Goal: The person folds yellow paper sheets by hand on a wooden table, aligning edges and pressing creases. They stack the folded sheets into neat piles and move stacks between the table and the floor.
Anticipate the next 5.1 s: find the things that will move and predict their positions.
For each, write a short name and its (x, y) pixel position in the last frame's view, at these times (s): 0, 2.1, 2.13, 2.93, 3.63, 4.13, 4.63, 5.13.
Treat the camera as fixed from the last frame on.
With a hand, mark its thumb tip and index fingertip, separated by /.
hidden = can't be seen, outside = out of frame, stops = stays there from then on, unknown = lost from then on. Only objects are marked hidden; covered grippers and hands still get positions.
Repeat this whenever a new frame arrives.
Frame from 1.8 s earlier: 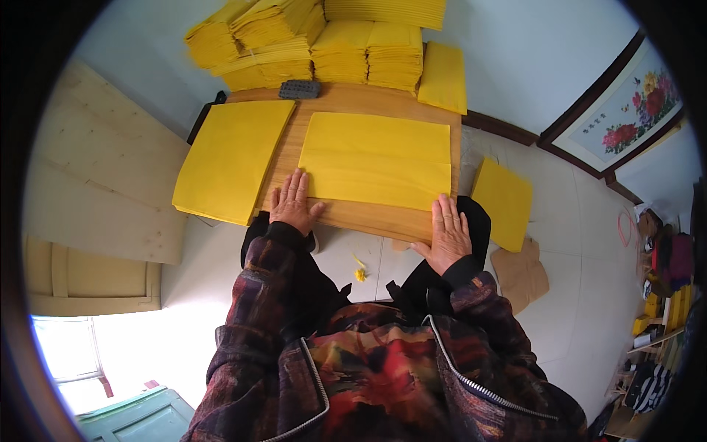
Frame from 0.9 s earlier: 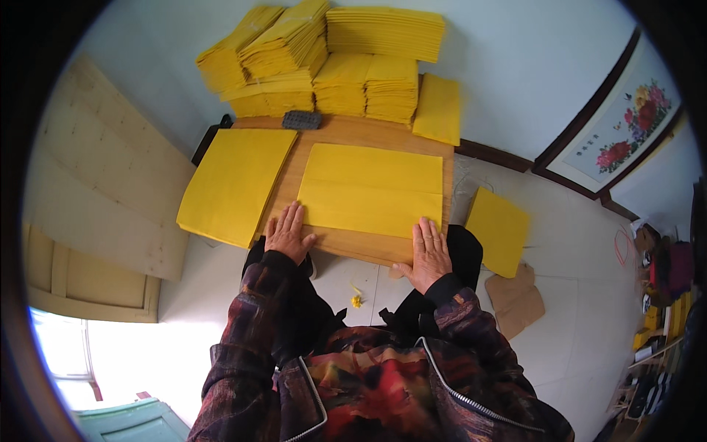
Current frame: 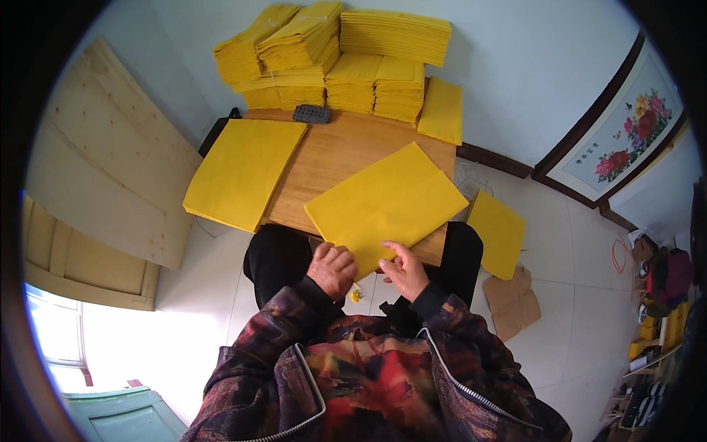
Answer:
folded bunch of yellow paper sheets: (386, 208) (380, 209) (378, 209) (371, 214) (375, 208) (372, 215) (373, 207) (374, 204)
left hand: (350, 274)/(352, 269) (346, 213)/(336, 189) (347, 210)/(338, 187) (363, 189)/(354, 164) (317, 246)/(321, 211) (303, 239)/(314, 224) (301, 224)/(304, 215) (304, 201)/(302, 198)
right hand: (380, 263)/(381, 247) (423, 237)/(433, 207) (423, 237)/(434, 208) (381, 200)/(397, 174) (425, 269)/(438, 230) (430, 265)/(435, 236) (440, 250)/(442, 238) (439, 222)/(446, 228)

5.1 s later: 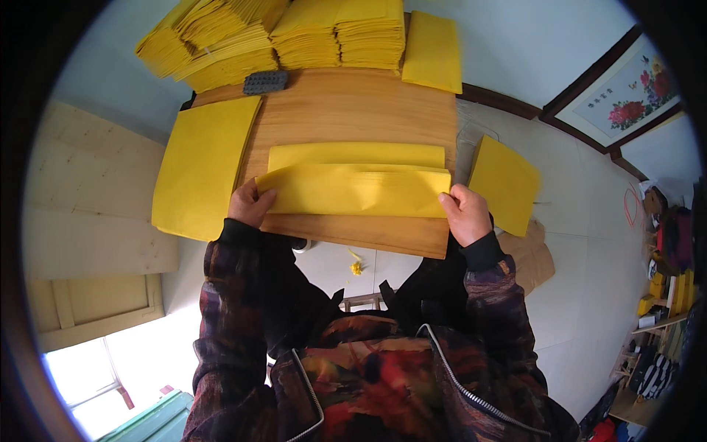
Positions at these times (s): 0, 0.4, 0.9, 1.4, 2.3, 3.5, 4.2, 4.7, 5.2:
right hand: (441, 197)/(450, 202) (441, 189)/(448, 199) (440, 186)/(448, 194) (440, 185)/(449, 193) (443, 181)/(453, 192) (439, 179)/(451, 180) (419, 179)/(441, 175) (420, 176)/(439, 173) (411, 175)/(410, 169)

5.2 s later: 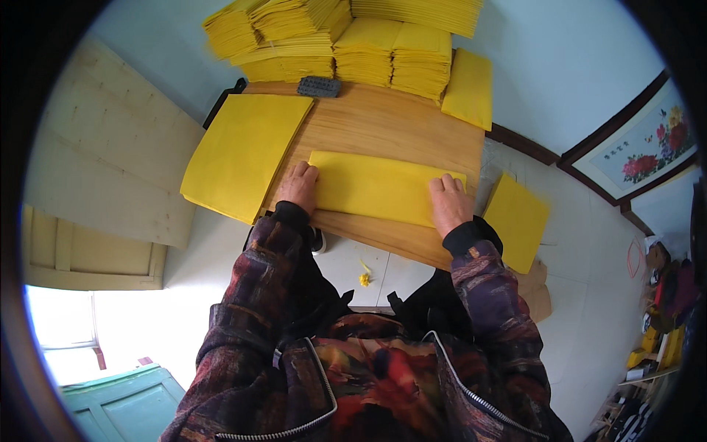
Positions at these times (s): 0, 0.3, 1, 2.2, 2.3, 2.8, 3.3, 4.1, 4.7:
left hand: (313, 180)/(314, 179) (342, 191)/(317, 179) (321, 195)/(313, 180) (312, 197)/(311, 183) (313, 197)/(312, 182) (321, 194)/(317, 179) (376, 211)/(369, 175) (332, 189)/(326, 162) (333, 188)/(324, 160)
right hand: (437, 196)/(436, 190) (416, 199)/(441, 189) (448, 208)/(440, 189) (417, 233)/(449, 196) (427, 229)/(458, 197) (398, 212)/(406, 180) (398, 214)/(408, 182) (349, 203)/(360, 173) (412, 201)/(439, 175)

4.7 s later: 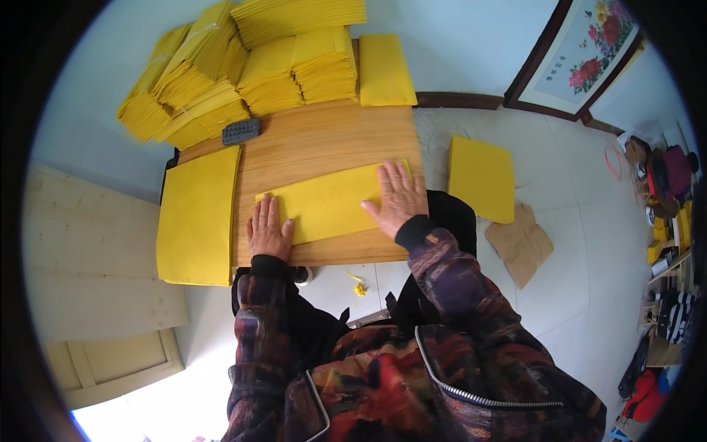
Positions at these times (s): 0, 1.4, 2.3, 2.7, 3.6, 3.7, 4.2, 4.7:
folded bunch of yellow paper sheets: (334, 204) (334, 204) (341, 199) (347, 210) (348, 220) (349, 220) (353, 233) (358, 241)
left hand: (289, 222)/(272, 199) (288, 217)/(272, 195) (284, 215)/(268, 193) (289, 226)/(272, 204) (274, 257)/(268, 257) (276, 256)/(270, 257) (278, 259)/(279, 262) (283, 272)/(284, 266)
right hand: (366, 204)/(383, 168) (356, 203)/(364, 171) (413, 185)/(430, 164) (430, 208)/(437, 194) (426, 204)/(434, 187) (427, 205)/(435, 186) (428, 218)/(432, 209) (435, 218)/(435, 212)

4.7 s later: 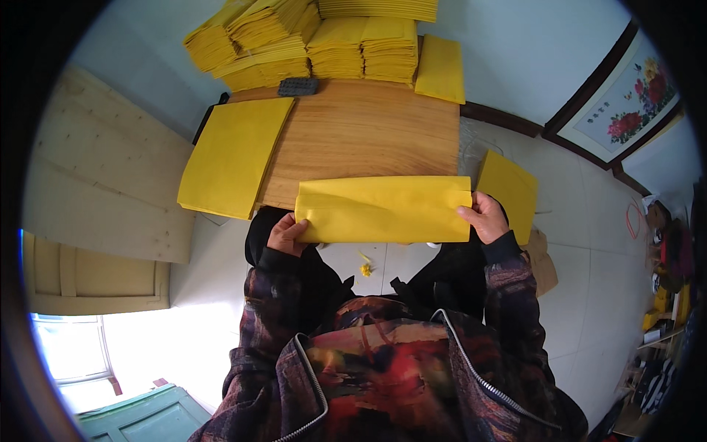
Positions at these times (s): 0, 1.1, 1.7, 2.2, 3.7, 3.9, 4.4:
folded bunch of yellow paper sheets: (383, 210) (332, 154) (373, 142) (361, 148) (373, 132) (375, 133) (371, 164)
left hand: (304, 221)/(306, 216) (242, 145)/(248, 124) (318, 100)/(345, 80) (356, 159)/(355, 132) (363, 152)/(363, 135) (363, 149)/(362, 136) (363, 162)/(364, 159)
right hand: (459, 207)/(460, 202) (419, 222)/(417, 205) (369, 160)/(368, 138) (373, 158)/(370, 140) (386, 147)/(384, 133) (387, 150)/(385, 137) (394, 161)/(392, 155)

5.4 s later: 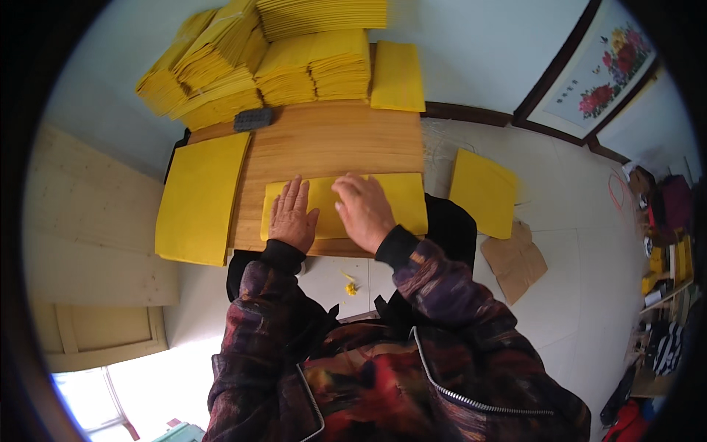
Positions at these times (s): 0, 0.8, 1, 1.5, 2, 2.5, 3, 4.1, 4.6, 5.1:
folded bunch of yellow paper sheets: (340, 207) (349, 210) (349, 210) (349, 210) (349, 210) (349, 210) (349, 210) (354, 203) (361, 211) (363, 213)
right hand: (339, 205)/(338, 190) (361, 208)/(371, 176) (365, 208)/(376, 174) (366, 208)/(377, 175) (296, 219)/(309, 187) (400, 203)/(423, 172) (341, 218)/(358, 180) (411, 200)/(422, 200) (427, 178)/(429, 174) (411, 254)/(409, 253)

